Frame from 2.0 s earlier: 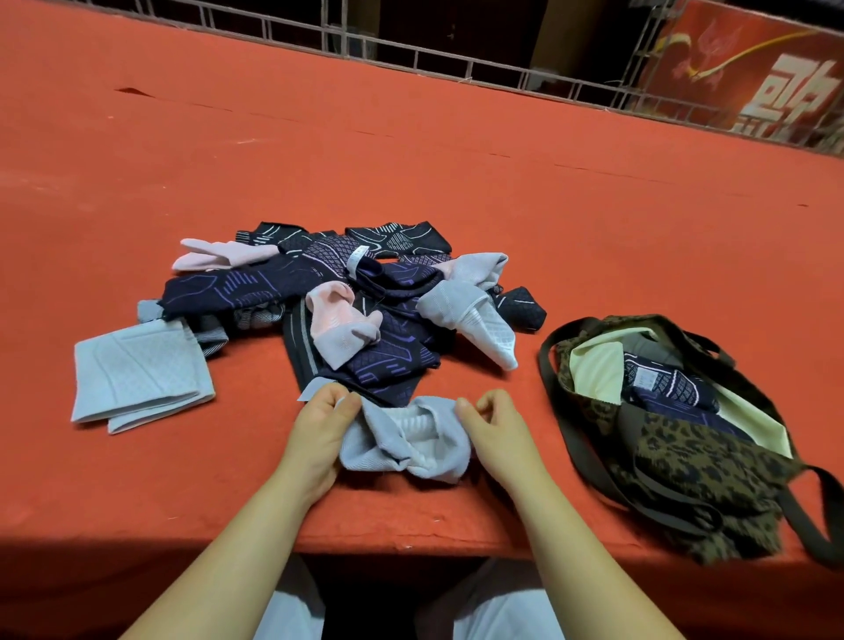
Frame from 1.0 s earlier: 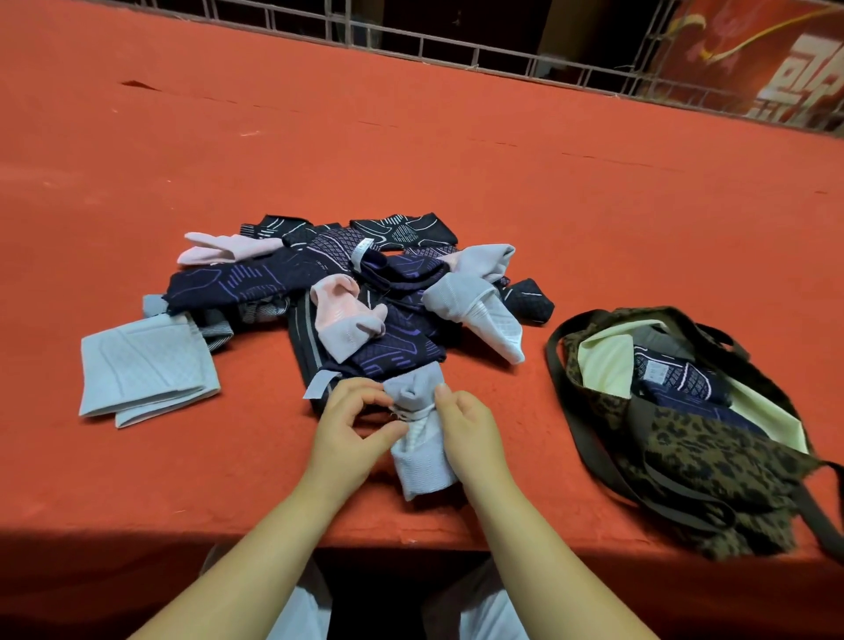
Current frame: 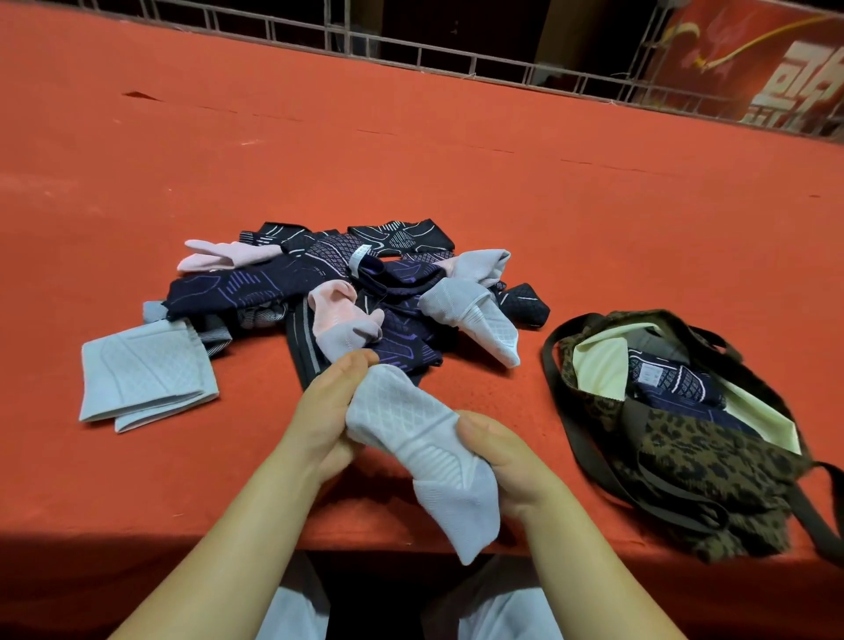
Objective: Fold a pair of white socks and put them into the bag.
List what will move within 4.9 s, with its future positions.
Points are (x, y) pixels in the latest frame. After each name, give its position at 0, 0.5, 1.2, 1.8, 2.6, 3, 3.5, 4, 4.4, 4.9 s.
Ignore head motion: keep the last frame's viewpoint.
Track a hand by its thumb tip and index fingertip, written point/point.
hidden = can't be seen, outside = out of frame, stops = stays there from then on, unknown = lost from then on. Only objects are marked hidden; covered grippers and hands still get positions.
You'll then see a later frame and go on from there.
white patterned sock: (433, 455) (452, 485) (461, 494) (452, 437) (445, 465) (462, 488) (448, 506) (461, 477) (447, 473) (443, 473)
left hand: (377, 356)/(383, 369) (424, 395)/(395, 419) (395, 418)/(389, 407) (439, 468)/(442, 434) (426, 450)/(418, 418) (438, 443)/(448, 394) (391, 429)/(386, 389) (421, 421)/(417, 422) (435, 440)/(423, 424) (434, 429)/(417, 423)
right hand: (461, 431)/(422, 440) (453, 455)/(455, 454) (470, 471)/(465, 470) (452, 418)/(436, 420) (475, 405)/(451, 405) (469, 416)/(408, 429) (460, 477)/(445, 465) (457, 410)/(465, 435) (456, 409)/(444, 426) (452, 418)/(436, 423)

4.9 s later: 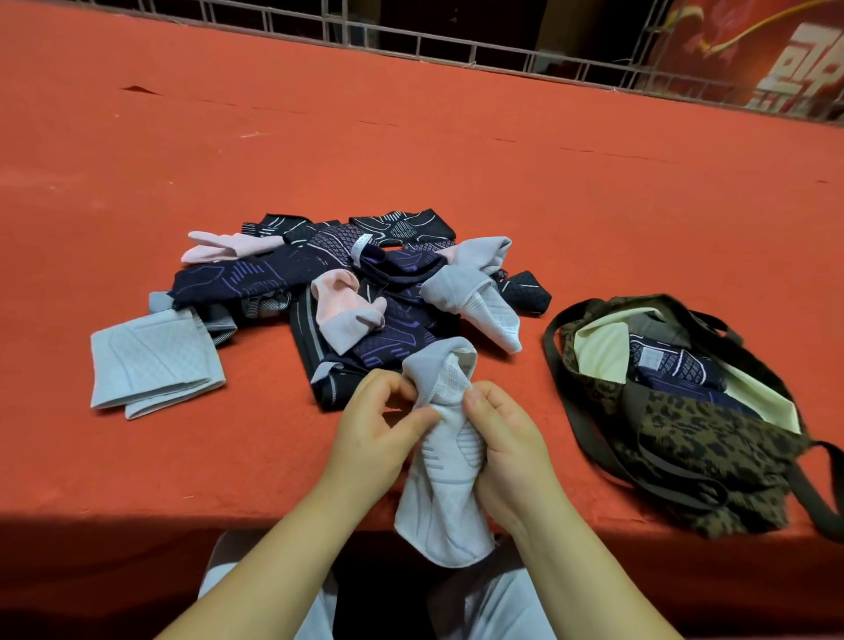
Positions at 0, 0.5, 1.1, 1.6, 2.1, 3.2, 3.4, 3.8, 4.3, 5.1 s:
white patterned sock: (446, 451) (458, 457) (464, 477) (464, 486) (469, 452) (405, 464) (402, 460) (421, 445) (498, 303) (443, 438)
left hand: (437, 410)/(420, 405) (367, 355)/(405, 365) (349, 334)/(352, 383) (427, 383)/(425, 393) (383, 368)/(392, 378) (486, 347)/(478, 355) (466, 324)/(461, 341) (439, 314)/(420, 336) (469, 300)/(461, 279) (414, 419)/(424, 439)
right hand: (453, 397)/(439, 404) (477, 383)/(492, 415) (472, 404)/(477, 421) (463, 416)/(468, 432) (479, 376)/(480, 393) (489, 379)/(471, 327) (481, 395)/(459, 352) (495, 381)/(494, 390) (530, 289)/(537, 270) (472, 387)/(479, 398)

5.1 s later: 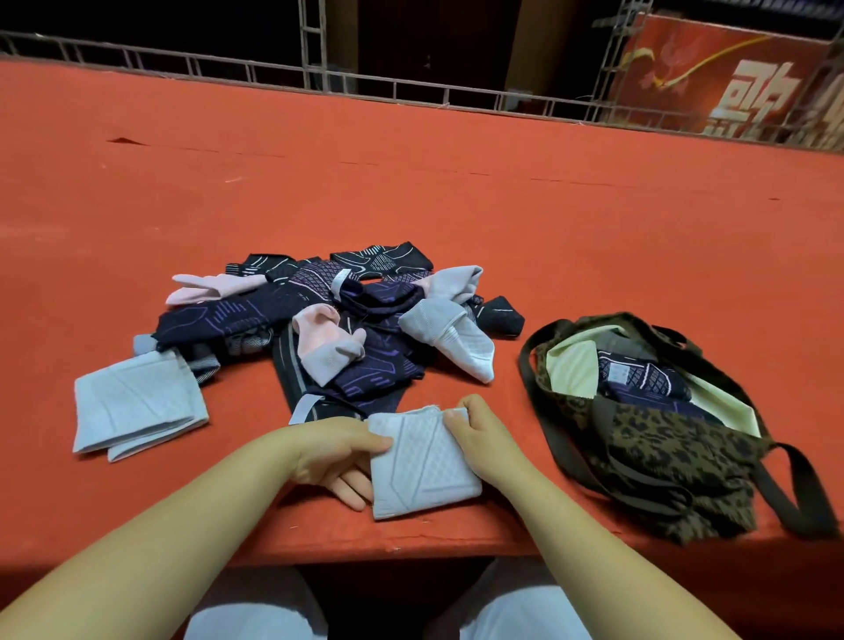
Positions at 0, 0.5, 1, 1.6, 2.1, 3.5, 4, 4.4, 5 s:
white patterned sock: (422, 462) (421, 463) (414, 457) (408, 466) (438, 465) (616, 355) (596, 352) (633, 349) (633, 349)
left hand: (393, 445)/(403, 464) (401, 536)/(410, 443) (389, 464)/(404, 439) (393, 456)/(365, 456) (438, 453)/(423, 444) (615, 322)/(605, 327) (614, 308)/(607, 314) (527, 360)/(533, 362) (390, 388)/(399, 395)
right hand: (448, 410)/(455, 420) (422, 419)/(441, 410) (444, 474)/(435, 464) (440, 430)/(454, 422) (467, 440)/(473, 455) (652, 338)/(655, 355) (613, 348)/(603, 338) (595, 322)/(582, 341) (446, 314)/(442, 329)

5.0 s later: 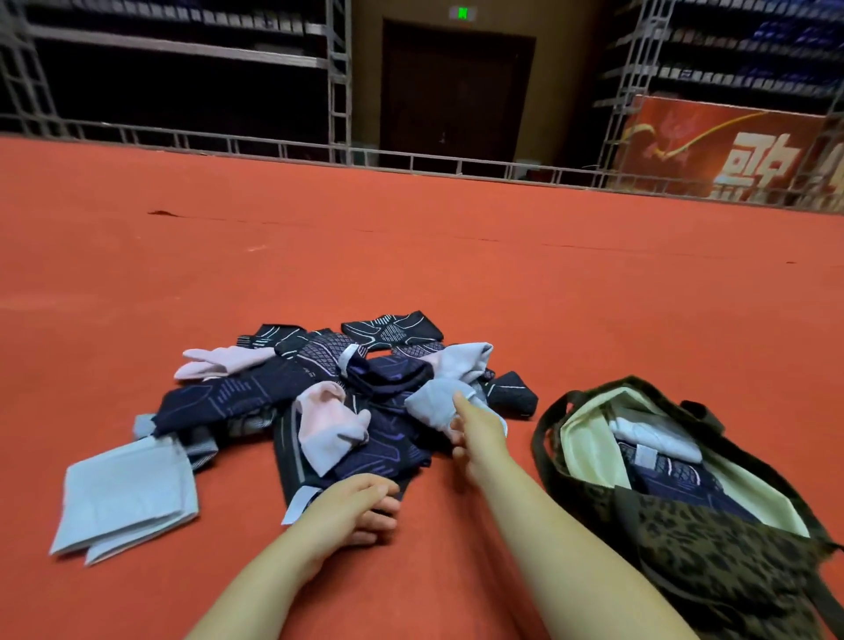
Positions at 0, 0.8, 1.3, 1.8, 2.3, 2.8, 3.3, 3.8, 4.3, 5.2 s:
white patterned sock: (451, 406) (427, 556) (426, 610) (406, 585) (385, 590) (414, 530) (407, 548) (402, 546) (391, 538) (414, 588)
left hand: (391, 486)/(403, 491) (405, 536)/(407, 522) outside/(423, 617) (384, 576)/(381, 571) (369, 511)/(348, 536) (348, 479)/(358, 498) (386, 530)/(380, 525) (309, 488)/(332, 502) (291, 483)/(320, 488) (379, 512)/(368, 497)
right hand: (454, 397)/(450, 413) (427, 502)/(448, 525) (465, 495)/(431, 524) unknown

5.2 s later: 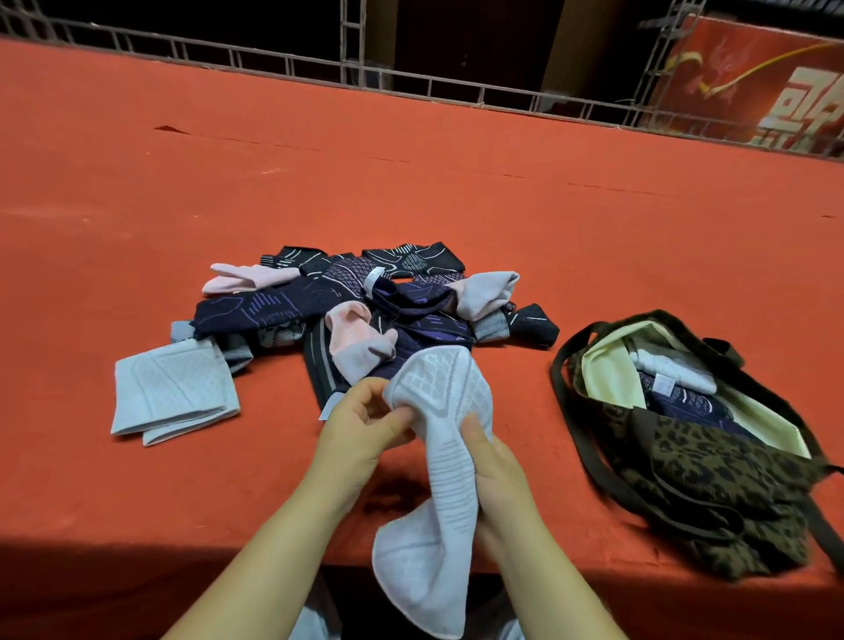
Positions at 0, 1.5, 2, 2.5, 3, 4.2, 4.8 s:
white patterned sock: (442, 482) (482, 437) (442, 465) (427, 451) (444, 426) (432, 490) (459, 479)
left hand: (418, 411)/(407, 397) (443, 415)/(453, 412) (403, 460)/(420, 440) (350, 422)/(351, 411) (364, 415)/(339, 366) (369, 458)/(339, 414) (464, 425)/(467, 405)
right hand: (454, 414)/(427, 419) (518, 389)/(497, 382) (516, 411)/(511, 407) (509, 389)/(495, 390) (534, 386)/(532, 393) (500, 450)/(523, 462) (480, 368)/(489, 390)

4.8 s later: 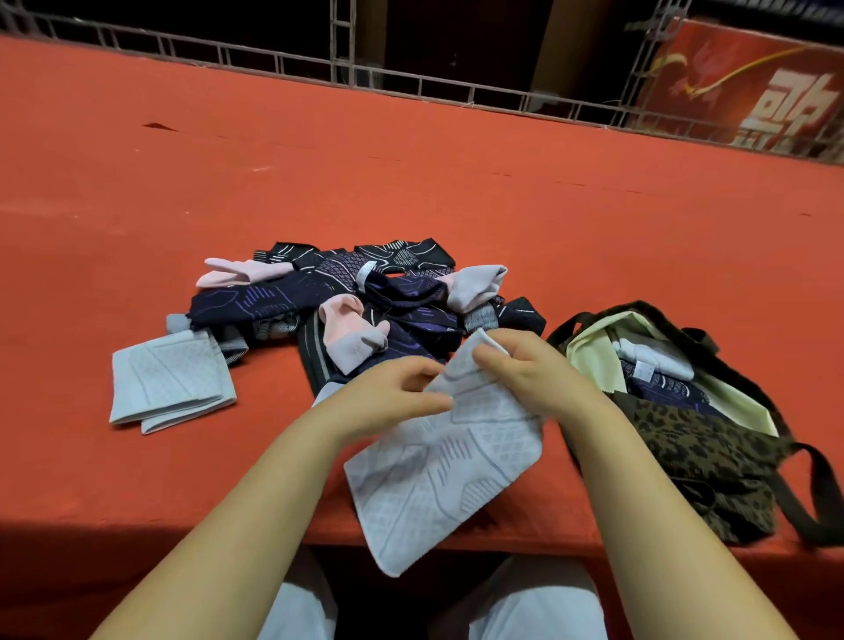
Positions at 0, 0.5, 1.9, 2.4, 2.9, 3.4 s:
white patterned sock: (448, 455) (513, 299) (478, 471) (482, 467) (482, 453) (474, 453)
left hand: (453, 405)/(456, 386) (490, 293)/(489, 291) (473, 489)/(470, 434) (470, 517)/(477, 468) (449, 432)/(459, 434) (457, 430)/(435, 410)
right hand: (468, 350)/(477, 372) (545, 276)/(555, 287) (517, 466)/(530, 435) (506, 516)/(494, 476) (508, 469)/(514, 451) (505, 428)/(508, 407)

